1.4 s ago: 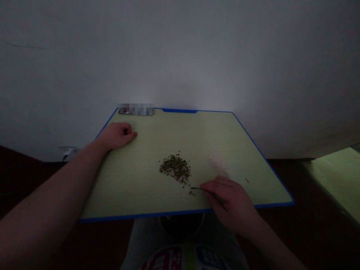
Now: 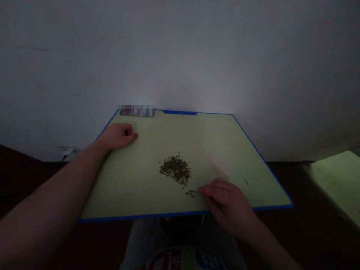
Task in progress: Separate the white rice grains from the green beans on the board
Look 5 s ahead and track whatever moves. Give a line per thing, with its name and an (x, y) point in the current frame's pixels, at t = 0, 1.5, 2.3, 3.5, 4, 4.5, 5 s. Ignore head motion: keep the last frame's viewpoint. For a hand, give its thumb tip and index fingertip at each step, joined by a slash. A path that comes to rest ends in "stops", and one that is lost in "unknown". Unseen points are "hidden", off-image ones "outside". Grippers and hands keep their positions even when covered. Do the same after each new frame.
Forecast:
clear plastic protractor: (201, 194) (196, 190) (196, 185) (212, 160) (196, 183) (192, 198) (195, 204)
right hand: (206, 193)/(194, 194) (202, 196)/(190, 192) (201, 191)/(191, 184) (214, 162)/(207, 156) (202, 183)/(192, 179) (199, 196)/(186, 193) (202, 204)/(190, 198)

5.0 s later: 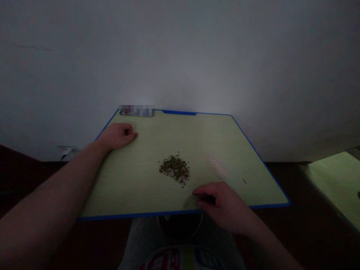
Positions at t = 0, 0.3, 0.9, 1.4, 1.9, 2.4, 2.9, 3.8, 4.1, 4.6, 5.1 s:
clear plastic protractor: (194, 202) (201, 189) (194, 184) (193, 183) (185, 191) (184, 196) (187, 203) (196, 192) (193, 195) (194, 190) (197, 183)
right hand: (201, 202)/(189, 196) (205, 191)/(197, 185) (199, 183)/(192, 178) (199, 183)/(190, 177) (191, 188)/(179, 184) (190, 195)/(179, 191) (195, 200)/(183, 198) (205, 200)/(193, 194) (201, 203)/(189, 198) (201, 196)/(190, 192) (201, 191)/(191, 185)

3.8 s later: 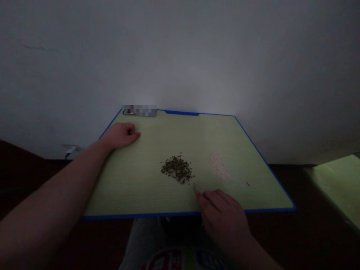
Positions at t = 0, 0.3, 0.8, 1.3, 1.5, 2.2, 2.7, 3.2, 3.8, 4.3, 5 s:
clear plastic protractor: (199, 194) (195, 196) (196, 191) (199, 184) (202, 182) (212, 174) (211, 170) (203, 181) (203, 180) (200, 190) (198, 189)
right hand: (207, 202)/(195, 196) (203, 205)/(191, 200) (204, 198)/(192, 194) (203, 193)/(193, 187) (207, 190)/(197, 183) (214, 176)/(205, 171) (212, 175)/(204, 169) (209, 185)/(196, 183) (207, 183)/(197, 182) (206, 192)/(195, 189) (203, 195)/(193, 190)

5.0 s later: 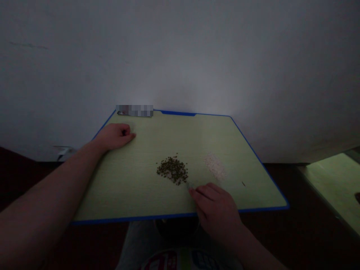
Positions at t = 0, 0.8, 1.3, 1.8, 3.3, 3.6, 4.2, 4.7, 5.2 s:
clear plastic protractor: (193, 191) (195, 182) (199, 177) (196, 186) (196, 190) (192, 193) (194, 191) (176, 194) (179, 204)
right hand: (199, 196)/(188, 192) (199, 189)/(190, 183) (205, 181)/(194, 176) (203, 192)/(192, 188) (204, 196)/(192, 191) (197, 197)/(187, 194) (200, 194)/(188, 195) (182, 192)/(171, 186) (188, 202)/(176, 196)

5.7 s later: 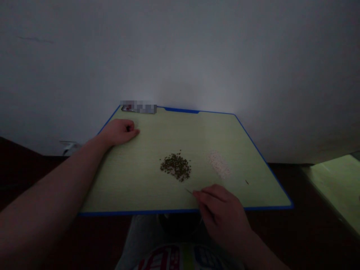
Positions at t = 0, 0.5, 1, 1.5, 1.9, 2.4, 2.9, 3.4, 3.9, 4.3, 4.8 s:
clear plastic protractor: (196, 195) (198, 187) (188, 193) (202, 183) (201, 186) (204, 173) (209, 154) (173, 142) (182, 147) (190, 148) (201, 154)
right hand: (202, 199)/(190, 197) (205, 197)/(192, 189) (195, 204)/(183, 197) (210, 194)/(198, 187) (209, 197)/(197, 188) (210, 183)/(199, 176) (211, 155)/(205, 150) (176, 141)/(170, 140) (186, 148)/(180, 146) (193, 148)/(189, 146) (203, 149)/(201, 146)

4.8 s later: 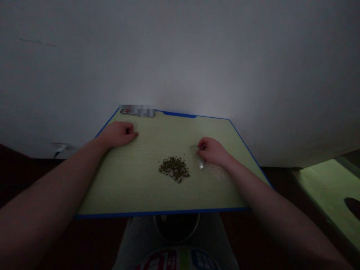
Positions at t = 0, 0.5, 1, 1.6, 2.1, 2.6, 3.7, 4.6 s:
clear plastic protractor: (197, 156) (198, 144) (180, 149) (193, 168) (205, 175) (206, 176) (210, 179) (202, 174)
right hand: (200, 152)/(198, 149) (199, 144)/(197, 141) (184, 148)/(179, 146) (194, 166)/(188, 159) (204, 172)/(199, 164) (209, 179)/(198, 172) (213, 182)/(204, 175) (207, 178)/(198, 169)

